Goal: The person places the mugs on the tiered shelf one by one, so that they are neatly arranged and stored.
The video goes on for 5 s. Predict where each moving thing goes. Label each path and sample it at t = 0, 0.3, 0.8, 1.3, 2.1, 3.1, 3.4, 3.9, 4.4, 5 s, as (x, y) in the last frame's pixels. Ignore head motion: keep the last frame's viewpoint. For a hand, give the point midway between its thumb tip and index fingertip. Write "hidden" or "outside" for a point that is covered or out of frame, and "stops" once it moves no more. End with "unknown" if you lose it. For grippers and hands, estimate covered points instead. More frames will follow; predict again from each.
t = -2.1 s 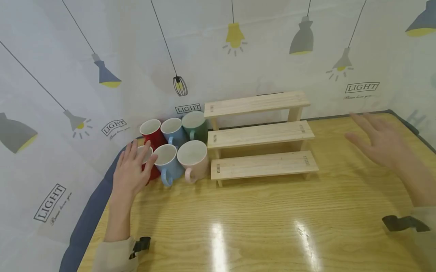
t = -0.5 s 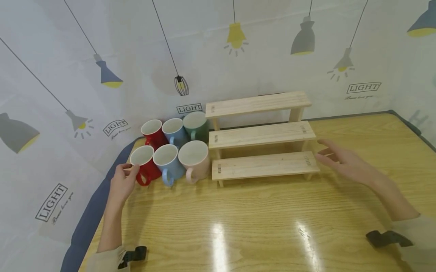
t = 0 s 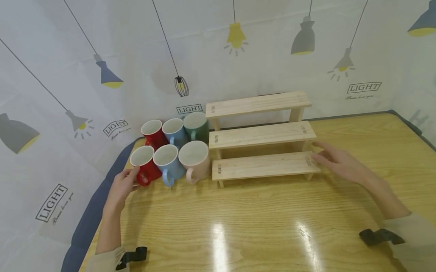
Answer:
red mug: (146, 164) (146, 164) (146, 164) (145, 163) (137, 156) (132, 133) (144, 126) (172, 115) (206, 107) (238, 100)
left hand: (145, 168) (149, 170) (151, 171) (145, 172) (137, 166) (131, 149) (140, 143) (166, 135) (198, 126) (230, 115)

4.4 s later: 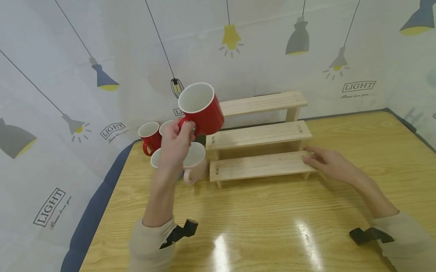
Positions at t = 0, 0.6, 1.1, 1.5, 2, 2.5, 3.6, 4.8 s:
red mug: (202, 109) (233, 102) (251, 96) (262, 90) (272, 86) (277, 83) (281, 81) (282, 81)
left hand: (194, 127) (226, 116) (240, 108) (250, 101) (256, 96) (261, 89) (265, 84) (241, 90)

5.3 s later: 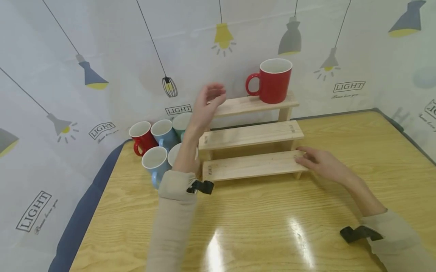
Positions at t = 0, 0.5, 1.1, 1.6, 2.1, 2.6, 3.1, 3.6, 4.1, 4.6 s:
red mug: (143, 137) (143, 137) (143, 137) (143, 137) (143, 137) (143, 137) (144, 136) (143, 138) (139, 145) (129, 140)
left hand: (224, 94) (203, 101) (176, 114) (151, 126) (138, 143) (139, 147) (143, 148) (148, 152) (135, 155) (122, 151)

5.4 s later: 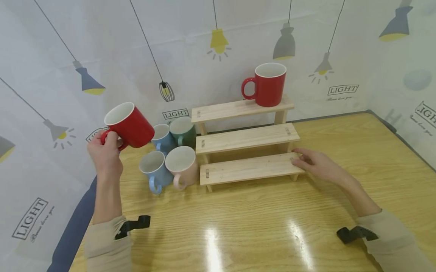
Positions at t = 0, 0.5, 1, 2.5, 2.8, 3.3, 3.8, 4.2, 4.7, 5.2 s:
red mug: (129, 125) (157, 114) (188, 104) (216, 95) stops
left hand: (120, 136) (145, 123) (174, 112) (201, 99) (203, 97) (204, 98) (197, 101) (186, 109) (175, 126) (163, 142)

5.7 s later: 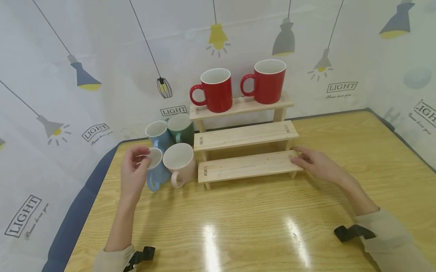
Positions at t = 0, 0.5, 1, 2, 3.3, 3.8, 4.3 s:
light blue mug: (156, 168) (156, 168) (156, 168) (153, 166) (149, 170) (140, 164) (137, 151)
left hand: (152, 153) (147, 162) (147, 170) (159, 179) (141, 175) (129, 173) (125, 164)

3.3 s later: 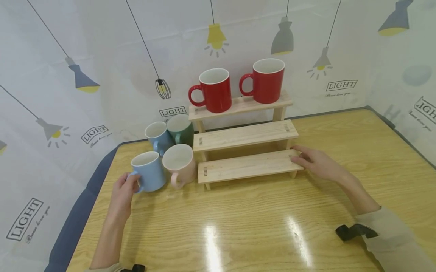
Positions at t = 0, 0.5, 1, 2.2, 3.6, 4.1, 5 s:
light blue mug: (149, 172) (139, 165) (136, 153) (181, 132) (236, 124) (252, 125) (272, 119)
left hand: (141, 176) (129, 175) (125, 166) (164, 144) (218, 133) (232, 134) (252, 125)

